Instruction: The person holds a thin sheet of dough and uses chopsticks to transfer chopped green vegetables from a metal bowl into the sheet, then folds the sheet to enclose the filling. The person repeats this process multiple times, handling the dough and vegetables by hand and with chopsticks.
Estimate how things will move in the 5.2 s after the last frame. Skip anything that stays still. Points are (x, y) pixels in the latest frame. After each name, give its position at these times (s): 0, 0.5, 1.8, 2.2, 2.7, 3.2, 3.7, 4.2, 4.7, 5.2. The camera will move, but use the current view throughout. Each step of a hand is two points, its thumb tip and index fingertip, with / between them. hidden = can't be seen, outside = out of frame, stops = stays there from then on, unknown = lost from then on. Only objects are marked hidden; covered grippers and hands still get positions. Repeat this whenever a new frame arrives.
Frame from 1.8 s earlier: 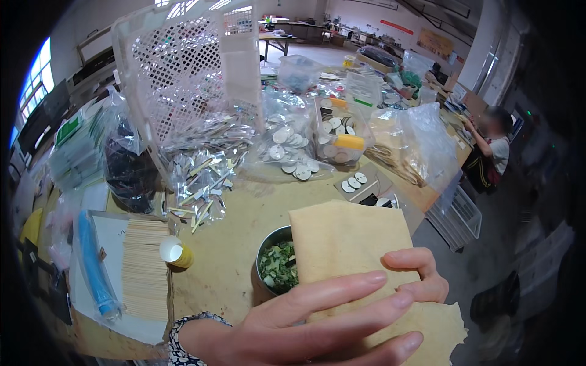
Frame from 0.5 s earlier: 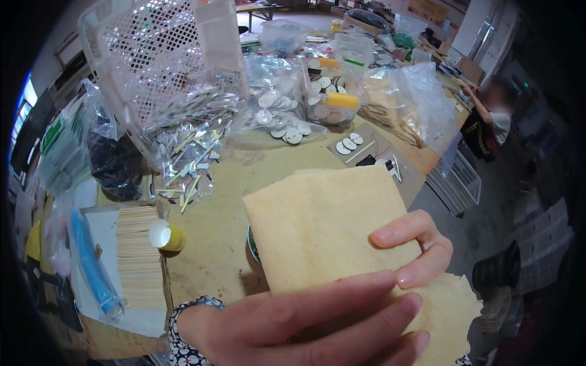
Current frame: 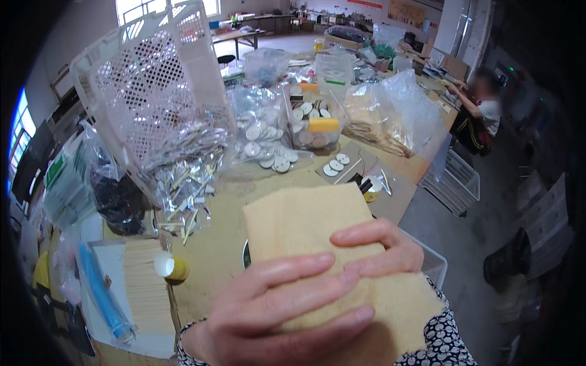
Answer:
folded yellow flatbread with green filling: (330, 270) (327, 270) (331, 235) (328, 228) (336, 233) stops
left hand: (344, 332)/(371, 311) (338, 357)/(366, 345) (323, 276)/(336, 236) (310, 262)/(337, 231) (321, 272)/(345, 239) (318, 273)/(342, 241) (320, 272)/(341, 243) (323, 269)/(343, 241) (323, 271)/(345, 242) (320, 274)/(343, 242)
right hand: (367, 295)/(347, 273) (362, 306)/(351, 292) (342, 242)/(336, 219) (342, 231)/(339, 212) (348, 233)/(349, 212) stops

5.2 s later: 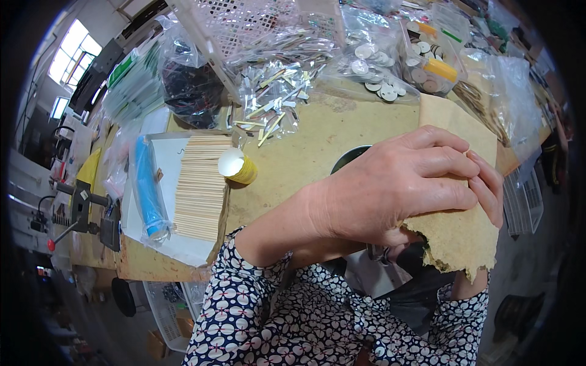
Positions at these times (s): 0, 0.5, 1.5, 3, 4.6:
left hand: (415, 228)/(465, 201) (416, 226)/(466, 199) (413, 229)/(463, 197) (430, 226)/(441, 188) (435, 203)/(434, 186)
right hand: (457, 197)/(467, 174) (456, 197)/(466, 175) (451, 201)/(464, 174) (444, 199)/(445, 175) (441, 196)/(452, 185)

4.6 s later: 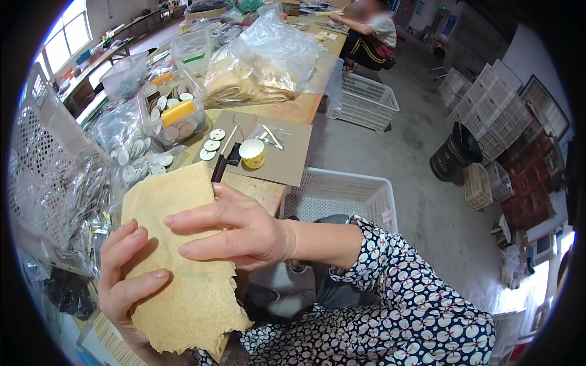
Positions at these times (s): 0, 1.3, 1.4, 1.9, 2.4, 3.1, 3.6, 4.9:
folded yellow flatbread with green filling: (181, 259) (181, 264) (182, 265) (183, 262) (185, 258) (179, 247) (178, 298) (168, 338)
left hand: (181, 285)/(164, 279) (185, 291)/(163, 289) (184, 291)/(164, 291) (184, 293)/(166, 288) (186, 290)/(168, 285) (166, 292)/(156, 254) (164, 355)/(164, 327) outside
right hand: (211, 250)/(187, 253) (217, 251)/(188, 250) (215, 256)/(188, 249) (211, 264)/(189, 247) (217, 246)/(191, 245) (223, 224)/(189, 218) (229, 296)/(204, 275) outside

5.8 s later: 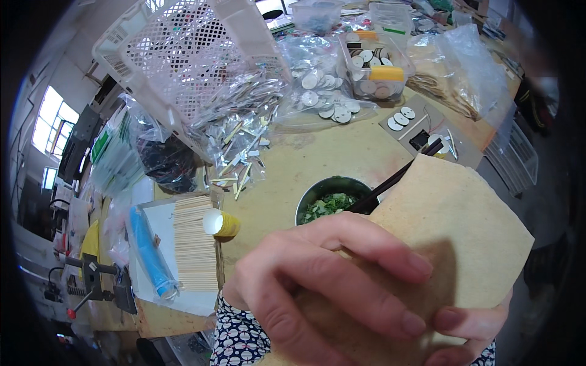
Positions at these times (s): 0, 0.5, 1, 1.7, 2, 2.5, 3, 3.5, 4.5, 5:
folded yellow flatbread with green filling: (417, 265) (420, 257) (404, 253) (389, 212) (386, 208) (392, 170) (439, 137) (409, 168) (411, 273) (413, 272)
left hand: (354, 352)/(340, 359) (365, 353)/(355, 357) (345, 345)/(359, 330) (365, 262)/(389, 204) (346, 250)/(371, 184) (360, 195)/(366, 150) (305, 154)/(304, 105) (355, 230)/(359, 149) outside (312, 347)/(310, 360)
right hand: outside (410, 348)/(414, 363) (422, 296)/(424, 298) (408, 215)/(405, 184) (410, 211)/(404, 175) (429, 184)/(407, 156) (466, 157)/(432, 131) (452, 183)/(420, 149) (422, 312)/(429, 295) (421, 316)/(434, 326)

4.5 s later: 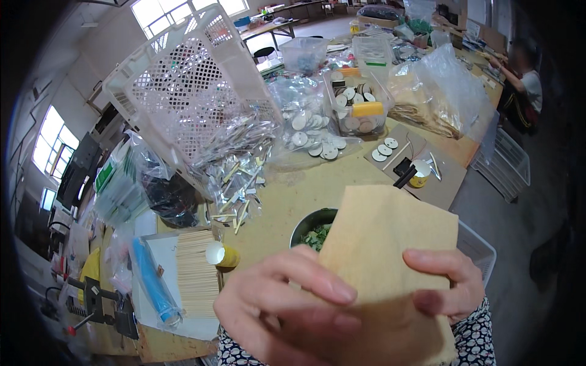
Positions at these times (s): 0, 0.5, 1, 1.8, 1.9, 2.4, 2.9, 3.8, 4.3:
folded yellow flatbread with green filling: (385, 279) (388, 279) (393, 275) (394, 263) (390, 269) (376, 258) (376, 238) (327, 204) (335, 200)
left hand: outside (302, 342)/(303, 360) outside outside outside (312, 315)/(334, 305) (339, 286)/(359, 237) (291, 240)/(284, 196) (291, 250)/(279, 203)
right hand: (404, 316)/(406, 298) (405, 319)/(418, 327) (400, 319)/(414, 318) (397, 321)/(410, 306) (396, 325)/(407, 307) (402, 286)/(400, 251) (411, 245)/(398, 218) (353, 217)/(332, 163) (357, 231)/(345, 193)

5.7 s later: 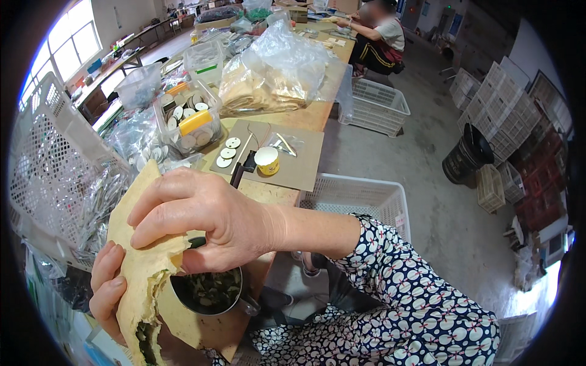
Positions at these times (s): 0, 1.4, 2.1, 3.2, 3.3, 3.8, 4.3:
folded yellow flatbread with green filling: (145, 256) (145, 256) (147, 258) (149, 270) stops
left hand: (147, 316)/(113, 271) (148, 317)/(115, 274) (148, 315)/(117, 274) (161, 301)/(134, 289) (160, 304)/(131, 291) (147, 313)/(123, 291) (149, 313)/(124, 291)

